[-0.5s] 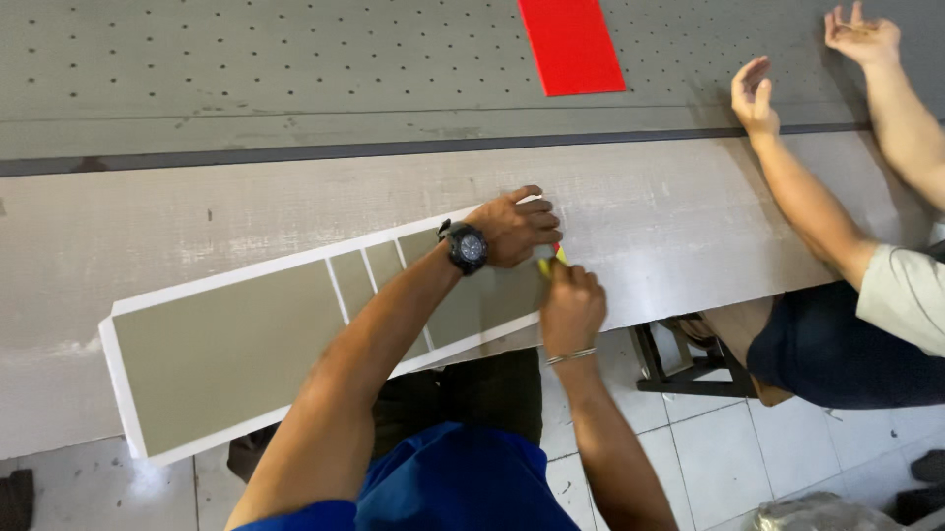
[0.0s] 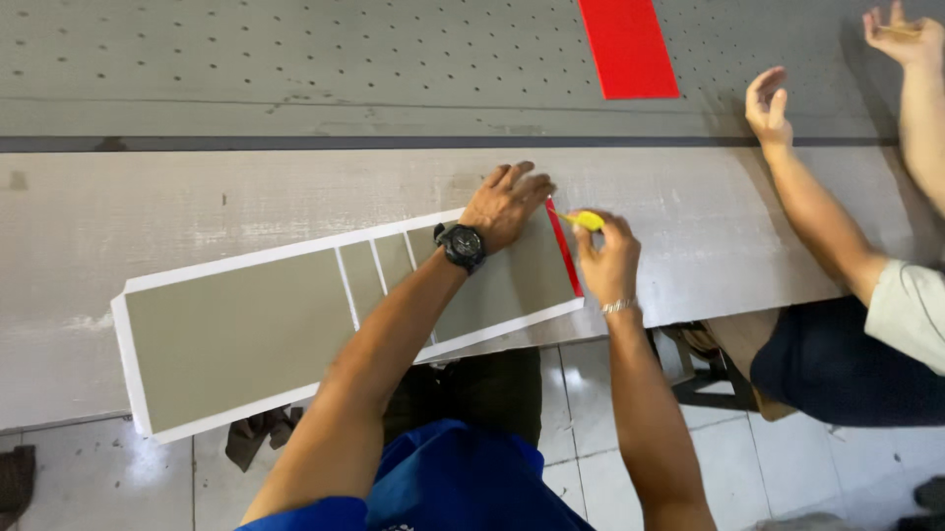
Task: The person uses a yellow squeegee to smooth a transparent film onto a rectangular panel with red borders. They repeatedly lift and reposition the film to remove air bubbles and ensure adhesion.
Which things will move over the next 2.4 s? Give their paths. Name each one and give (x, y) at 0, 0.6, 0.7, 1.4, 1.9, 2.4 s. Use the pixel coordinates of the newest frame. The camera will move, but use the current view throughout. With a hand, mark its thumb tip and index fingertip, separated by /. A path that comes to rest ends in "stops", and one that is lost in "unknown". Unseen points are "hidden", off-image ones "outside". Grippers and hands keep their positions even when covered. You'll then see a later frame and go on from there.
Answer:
long gray cardboard panel with red and white paper edges: (351, 313) (345, 306) (343, 303) (347, 291) stops
yellow plastic squeegee: (583, 220) (592, 332) (603, 330) (573, 203) (539, 202) (549, 238)
left hand: (533, 204)/(550, 197) (534, 221)/(552, 227) (540, 233)/(557, 239) (499, 269)/(472, 219) (500, 265)/(475, 244) (480, 285)/(472, 242)
right hand: (572, 229)/(573, 218) (588, 334)/(584, 329) (595, 333)/(594, 327) (572, 214)/(579, 210) (543, 212)/(544, 203) (554, 249)/(545, 240)

